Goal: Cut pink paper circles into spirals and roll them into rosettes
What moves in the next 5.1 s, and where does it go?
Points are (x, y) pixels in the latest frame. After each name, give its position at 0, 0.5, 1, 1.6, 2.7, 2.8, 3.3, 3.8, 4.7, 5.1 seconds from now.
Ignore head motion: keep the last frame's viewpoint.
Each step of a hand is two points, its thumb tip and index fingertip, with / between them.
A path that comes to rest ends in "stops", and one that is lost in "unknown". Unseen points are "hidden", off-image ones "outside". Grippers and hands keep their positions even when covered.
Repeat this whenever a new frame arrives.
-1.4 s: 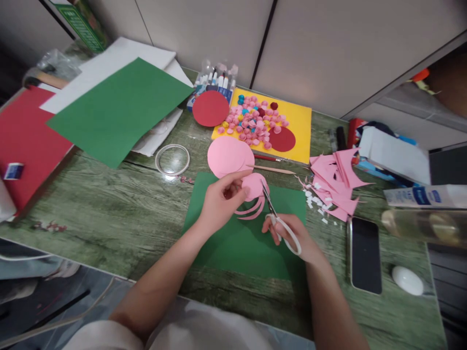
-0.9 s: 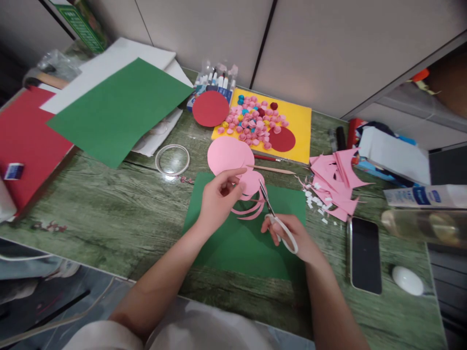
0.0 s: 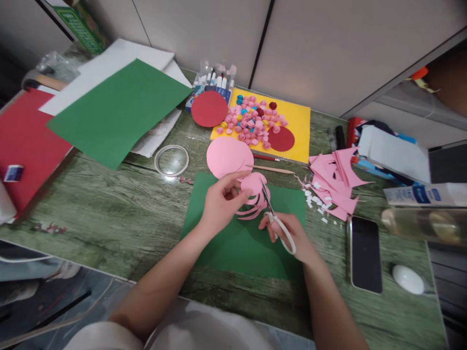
left hand: (251, 193)/(249, 174) (246, 189)/(245, 171) (244, 188)/(244, 172) (245, 188)/(245, 173) (247, 190)/(242, 175) (249, 191)/(246, 177) (248, 190)/(245, 175) (242, 185)/(240, 175) (250, 191)/(248, 175) (248, 190)/(244, 175)

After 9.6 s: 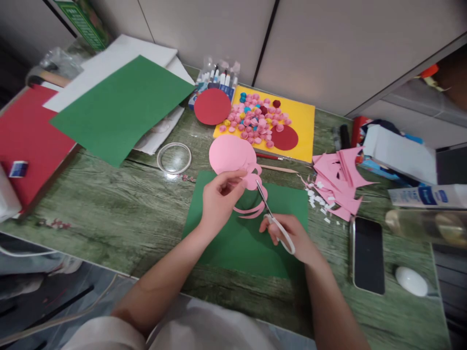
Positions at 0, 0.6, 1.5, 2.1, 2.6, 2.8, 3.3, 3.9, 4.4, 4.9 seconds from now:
left hand: (246, 184)/(246, 175) (250, 190)/(253, 178) (250, 187)/(249, 176) (252, 191)/(254, 179) (246, 185)/(246, 174) (246, 184)/(246, 176) (248, 186)/(248, 176) (248, 189)/(253, 181) stops

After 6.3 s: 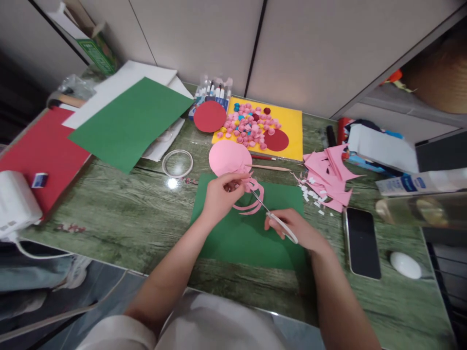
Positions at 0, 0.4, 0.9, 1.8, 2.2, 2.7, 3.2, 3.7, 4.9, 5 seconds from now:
white-handled scissors: (272, 215) (274, 213) (299, 214) (303, 217) stops
pink paper spiral: (248, 192) (250, 195) (255, 212) (256, 215) (258, 208) (260, 206) (259, 210) (259, 213) (256, 200) (256, 202)
left hand: (245, 186)/(248, 177) (247, 189)/(251, 180) (251, 208)/(252, 198) (262, 223)/(257, 216) (254, 210)/(256, 205) (262, 214)/(258, 200) (257, 213)/(254, 199) (254, 212)/(252, 209) (251, 205)/(249, 199) (254, 208)/(253, 200)
right hand: (267, 221)/(268, 232) (273, 228)/(274, 237) (298, 230)/(305, 229) (265, 226)/(263, 224) (271, 217)/(265, 217) (264, 215)/(266, 203) (263, 216)/(263, 213) (265, 215)/(260, 212) (280, 208)/(280, 210) (273, 212)/(274, 211)

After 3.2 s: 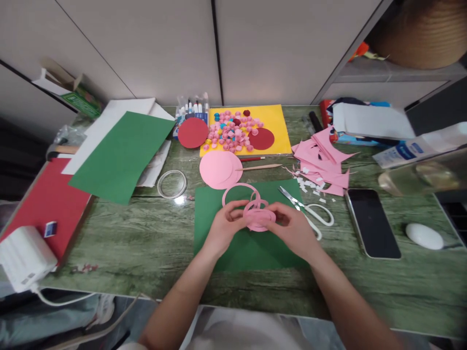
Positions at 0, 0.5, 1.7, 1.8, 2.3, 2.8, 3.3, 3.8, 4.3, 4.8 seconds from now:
pink paper spiral: (255, 215) (255, 218) (249, 205) (251, 207) (244, 204) (243, 200) (242, 204) stops
left hand: (253, 219)/(249, 204) (250, 218)/(248, 214) (247, 211)/(245, 204) (250, 214)/(248, 206) (247, 211)/(250, 205) (237, 204)/(237, 197) (236, 213)/(236, 205) (235, 215)/(238, 207) (222, 226)/(232, 211) (220, 229)/(227, 212)
right hand: (259, 221)/(260, 217) (260, 219)/(256, 217) (274, 209)/(274, 211) (268, 214)/(268, 213) (248, 230)/(247, 221) (278, 203)/(272, 203) (282, 200)/(275, 202) (274, 203)/(270, 200) (264, 210)/(260, 206) (259, 216)/(255, 215)

